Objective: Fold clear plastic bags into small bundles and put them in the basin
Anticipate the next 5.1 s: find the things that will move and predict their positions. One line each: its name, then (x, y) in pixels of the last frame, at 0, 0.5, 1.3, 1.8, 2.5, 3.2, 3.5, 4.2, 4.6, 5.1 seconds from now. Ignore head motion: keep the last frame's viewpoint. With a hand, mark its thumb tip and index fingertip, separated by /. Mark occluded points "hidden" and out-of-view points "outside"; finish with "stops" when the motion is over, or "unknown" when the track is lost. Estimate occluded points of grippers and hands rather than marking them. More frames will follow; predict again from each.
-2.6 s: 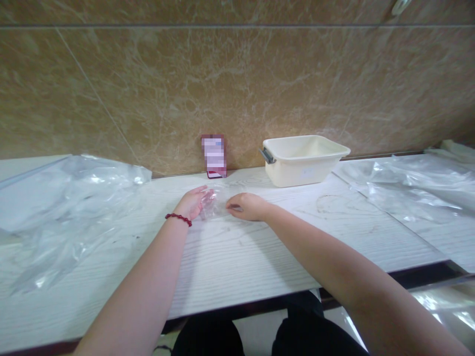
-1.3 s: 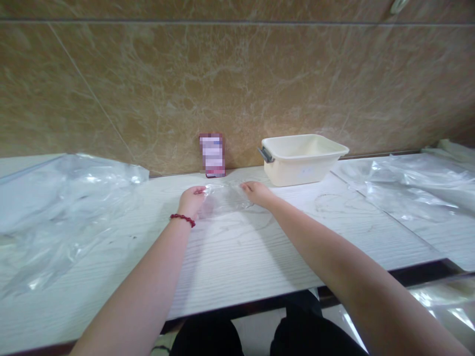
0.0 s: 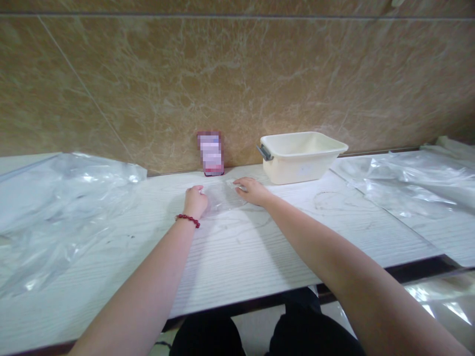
small clear plastic bag: (221, 196) (221, 196) (224, 195) (227, 195) (228, 194) (228, 202) (229, 202) (227, 200) (229, 194) (231, 193)
left hand: (202, 195)/(203, 187) (203, 196)/(202, 187) (234, 205)/(225, 195) (237, 206)/(224, 194) (227, 195)/(229, 198) (216, 185)/(225, 185) (220, 193)/(223, 189) (216, 189)/(222, 185) (215, 190)/(219, 182) (212, 190)/(214, 186)
right hand: (237, 189)/(233, 183) (232, 197)/(229, 189) (235, 198)/(230, 190) (246, 199)/(245, 201) (242, 185)/(238, 183) (237, 194)/(236, 196) (237, 190)/(238, 196) (239, 189)/(239, 190) (242, 184)/(239, 182) (251, 184)/(251, 183)

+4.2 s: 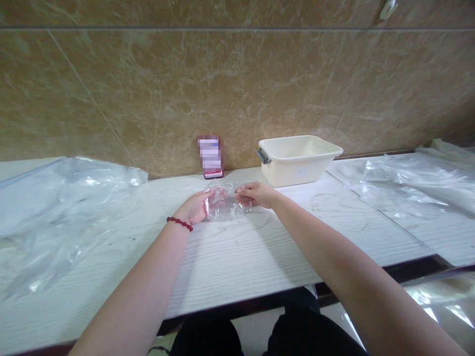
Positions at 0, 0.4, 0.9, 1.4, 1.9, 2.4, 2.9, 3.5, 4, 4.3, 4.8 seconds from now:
small clear plastic bag: (226, 203) (228, 197) (230, 196) (229, 194) (226, 186) (225, 184) (226, 185) (227, 194) (233, 197) (229, 202) (224, 203)
left hand: (216, 192)/(221, 188) (214, 193)/(218, 185) (211, 192)/(213, 189) (215, 191)/(217, 185) (217, 189)/(214, 180) (216, 189)/(213, 177) (218, 191)/(214, 178) (223, 203)/(219, 185) (227, 201)/(230, 191) (225, 209)/(230, 195) (218, 201)/(223, 193)
right hand: (237, 192)/(237, 193) (241, 186)/(237, 185) (249, 187)/(249, 185) (249, 188)/(249, 187) (243, 185)/(245, 176) (243, 177)/(240, 186) (240, 189)/(241, 189) (244, 186)/(246, 187) (241, 178)/(235, 179) (229, 197)/(225, 194) (227, 207)/(226, 195)

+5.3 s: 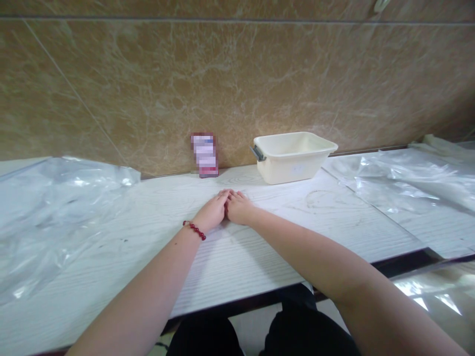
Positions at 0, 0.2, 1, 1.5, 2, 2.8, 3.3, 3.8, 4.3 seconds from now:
small clear plastic bag: (225, 203) (225, 203) (226, 204) (227, 204) (229, 203) (229, 200) (227, 194) (220, 183) (226, 187)
left hand: (225, 204)/(232, 191) (222, 206)/(225, 193) (220, 210)/(215, 197) (218, 213)/(212, 198) (211, 196)/(208, 191) (219, 199)/(216, 193) (221, 194)/(220, 194) (220, 191)/(215, 185) (226, 199)/(218, 185)
right hand: (225, 208)/(221, 194) (224, 207)/(223, 194) (232, 203)/(233, 189) (238, 206)/(244, 186) (246, 190)/(246, 184) (242, 187)/(240, 189) (236, 172)/(234, 165) (227, 187)/(229, 188) (231, 185)/(232, 187)

